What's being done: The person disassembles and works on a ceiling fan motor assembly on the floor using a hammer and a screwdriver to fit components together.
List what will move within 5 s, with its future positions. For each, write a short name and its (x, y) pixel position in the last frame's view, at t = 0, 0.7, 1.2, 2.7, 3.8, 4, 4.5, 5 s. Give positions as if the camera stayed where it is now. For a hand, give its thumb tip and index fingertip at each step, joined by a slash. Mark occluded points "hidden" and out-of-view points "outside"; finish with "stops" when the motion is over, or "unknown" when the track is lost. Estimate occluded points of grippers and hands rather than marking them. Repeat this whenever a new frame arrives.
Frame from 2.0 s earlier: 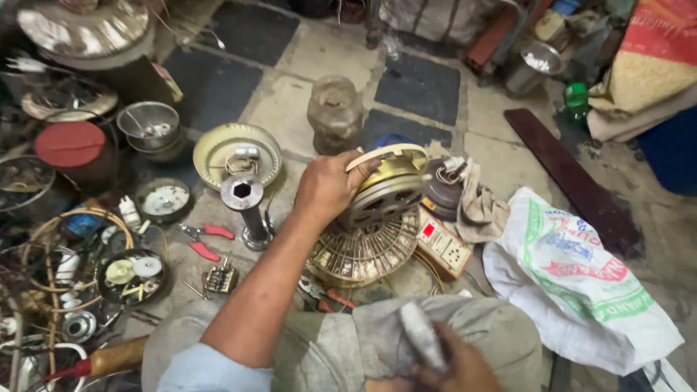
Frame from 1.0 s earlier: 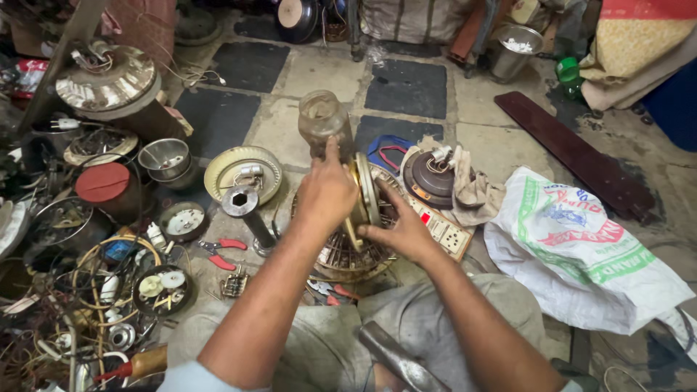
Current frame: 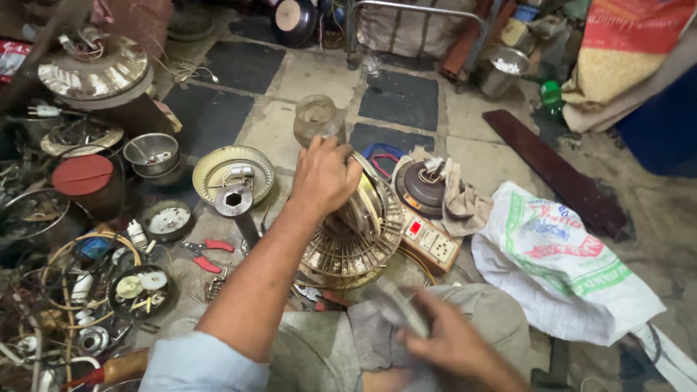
cream ceiling fan motor assembly: (362, 198) (358, 209) (358, 204) (358, 209) (328, 207) (333, 209) (348, 199) (362, 205)
steel hammer head: (401, 310) (416, 162) (407, 160) (416, 181) (391, 233) (389, 229) (409, 193) (428, 208)
left hand: (354, 161)/(349, 151) (352, 158)/(345, 157) (352, 156)/(344, 154) (358, 162)/(348, 159) (299, 185)/(299, 177) (305, 184)/(304, 175) (312, 192)/(302, 187) (361, 230)/(334, 169)
right hand: (400, 344)/(402, 294) (437, 164)/(435, 152) (432, 155)/(425, 151) (447, 178)/(433, 169) (375, 235)/(368, 227) (373, 232)/(368, 225) (392, 201)/(387, 191) (411, 212)/(407, 208)

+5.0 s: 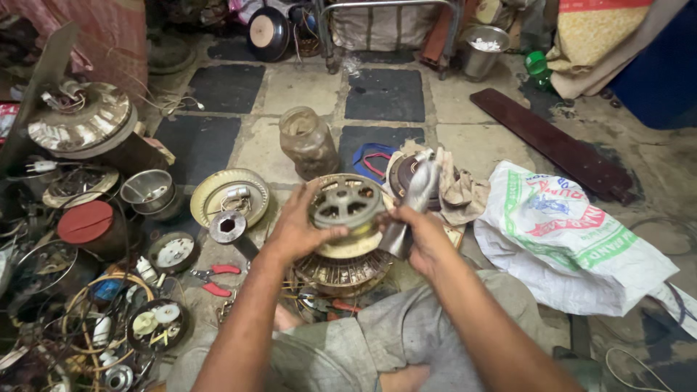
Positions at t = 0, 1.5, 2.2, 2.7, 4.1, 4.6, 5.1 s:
cream ceiling fan motor assembly: (346, 212) (294, 220) (320, 220) (321, 227) (328, 225) (334, 223) (336, 228)
steel hammer head: (411, 207) (315, 201) (409, 238) (414, 204) (399, 253) (410, 310) (371, 358)
left hand: (347, 238)/(314, 180) (287, 243)/(256, 245) (306, 227)/(286, 203) (309, 235)/(287, 204) (311, 231)/(290, 200) (315, 233)/(295, 200) (315, 239)/(293, 204)
right hand: (395, 212)/(392, 209) (321, 222)/(318, 186) (420, 264)/(433, 225) (417, 213)/(449, 172) (422, 279)/(426, 232) (422, 330)/(435, 296) (390, 362)/(399, 336)

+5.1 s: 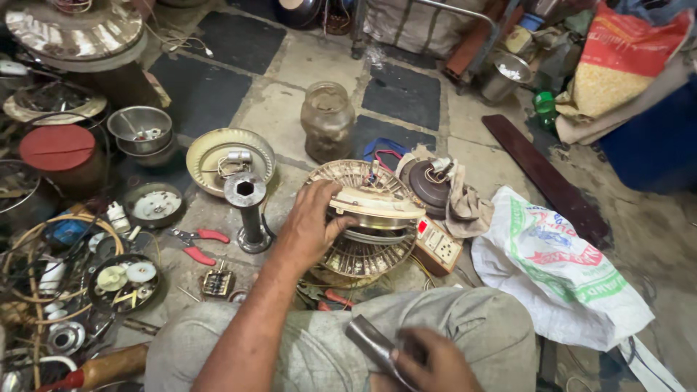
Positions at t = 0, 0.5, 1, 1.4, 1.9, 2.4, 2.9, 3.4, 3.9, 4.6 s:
cream ceiling fan motor assembly: (377, 217) (363, 226) (365, 215) (363, 219) (361, 226) (361, 227) (358, 214) (348, 213) (363, 191) (358, 208)
left hand: (352, 223)/(337, 184) (337, 252)/(318, 189) (335, 243)/(322, 178) (333, 247)/(326, 188) (326, 250)/(314, 187) (307, 214)/(310, 194) (313, 205)/(324, 213) (347, 218)/(342, 218) (332, 198)/(329, 203) (308, 208)/(309, 212)
right hand: (395, 357)/(402, 334) (410, 214)/(403, 205) (418, 206)/(414, 192) (416, 214)/(410, 201) (412, 220)/(408, 207) (410, 233)/(401, 233) (395, 184)/(390, 189) (403, 181)/(404, 177) (411, 216)/(406, 210) (397, 233)/(397, 216)

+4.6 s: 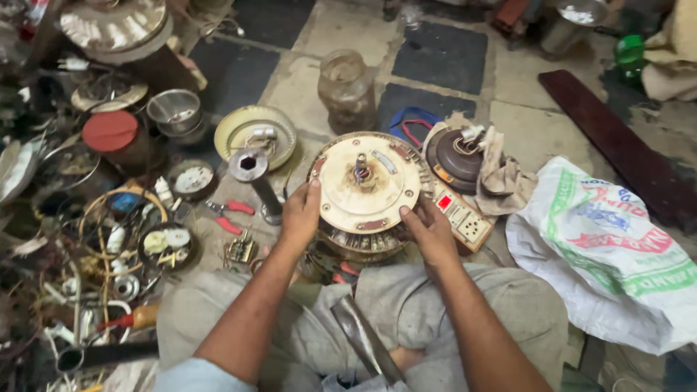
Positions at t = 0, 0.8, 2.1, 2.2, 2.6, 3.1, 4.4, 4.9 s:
left hand: (314, 183)/(319, 188) (323, 207)/(330, 204) (357, 186)/(340, 164) (356, 188)/(342, 165) (381, 223)/(379, 213) (359, 229)/(360, 215) (372, 202)/(370, 189) (372, 224)/(381, 204)
right hand: (403, 210)/(409, 192) (418, 205)/(412, 193) (446, 252)/(434, 234) (445, 254)/(436, 234) (430, 233)/(426, 219) (382, 183)/(381, 180) (380, 187)/(380, 179) (387, 162)/(384, 159)

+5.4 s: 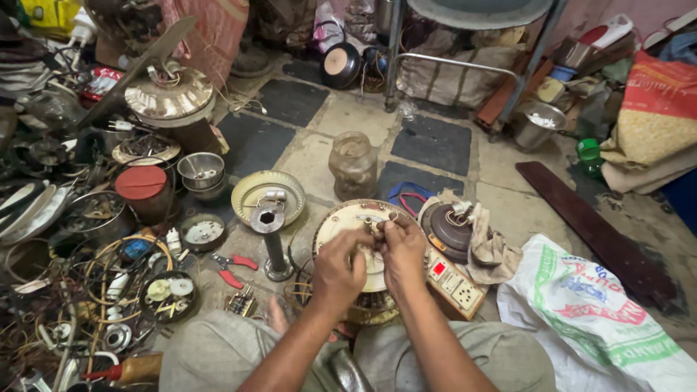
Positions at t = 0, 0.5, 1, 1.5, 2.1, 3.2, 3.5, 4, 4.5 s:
cream ceiling fan motor assembly: (365, 242) (369, 246) (368, 250) (366, 253) (367, 257) (361, 253) (363, 253) (363, 250) (358, 251)
left hand: (362, 252)/(371, 239) (382, 219)/(384, 210) (377, 216)/(371, 213) (377, 219)/(374, 210) (377, 217)/(378, 210) (359, 257)/(356, 231) stops
right hand: (389, 222)/(390, 213) (388, 223)/(381, 219) (380, 224)/(378, 221) (381, 225)/(379, 224) (378, 228)/(377, 224) (378, 246)/(374, 240) (377, 247)/(377, 245) (373, 243)/(374, 243) (370, 248)/(371, 239)

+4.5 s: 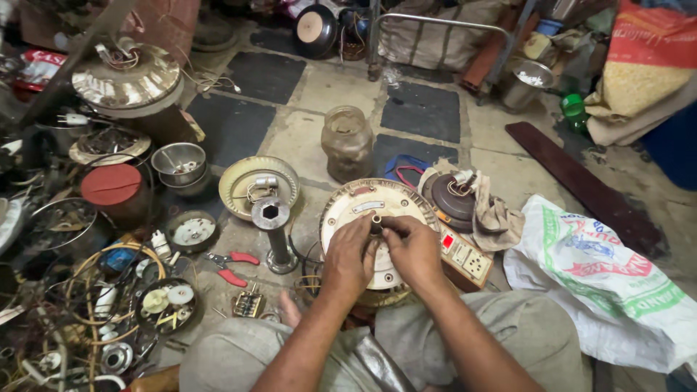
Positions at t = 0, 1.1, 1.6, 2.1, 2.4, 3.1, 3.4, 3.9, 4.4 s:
cream ceiling fan motor assembly: (374, 235) (377, 241) (376, 235) (372, 237) (371, 239) (378, 238) (386, 241) (400, 238) (404, 233)
left hand: (376, 242)/(369, 212) (380, 245)/(372, 212) (387, 219)/(378, 215) (388, 208)/(374, 208) (388, 204)/(376, 207) (397, 216)/(380, 212) (387, 204)/(377, 205) (388, 190)/(376, 195) (389, 189)/(376, 193)
right hand: (386, 231)/(384, 221) (387, 230)/(388, 225) (386, 226)/(390, 225) (385, 228)/(386, 227) (384, 227)/(386, 225) (388, 226)/(383, 224) (386, 225)/(388, 224) (440, 272)/(438, 275) (398, 336)/(387, 318)

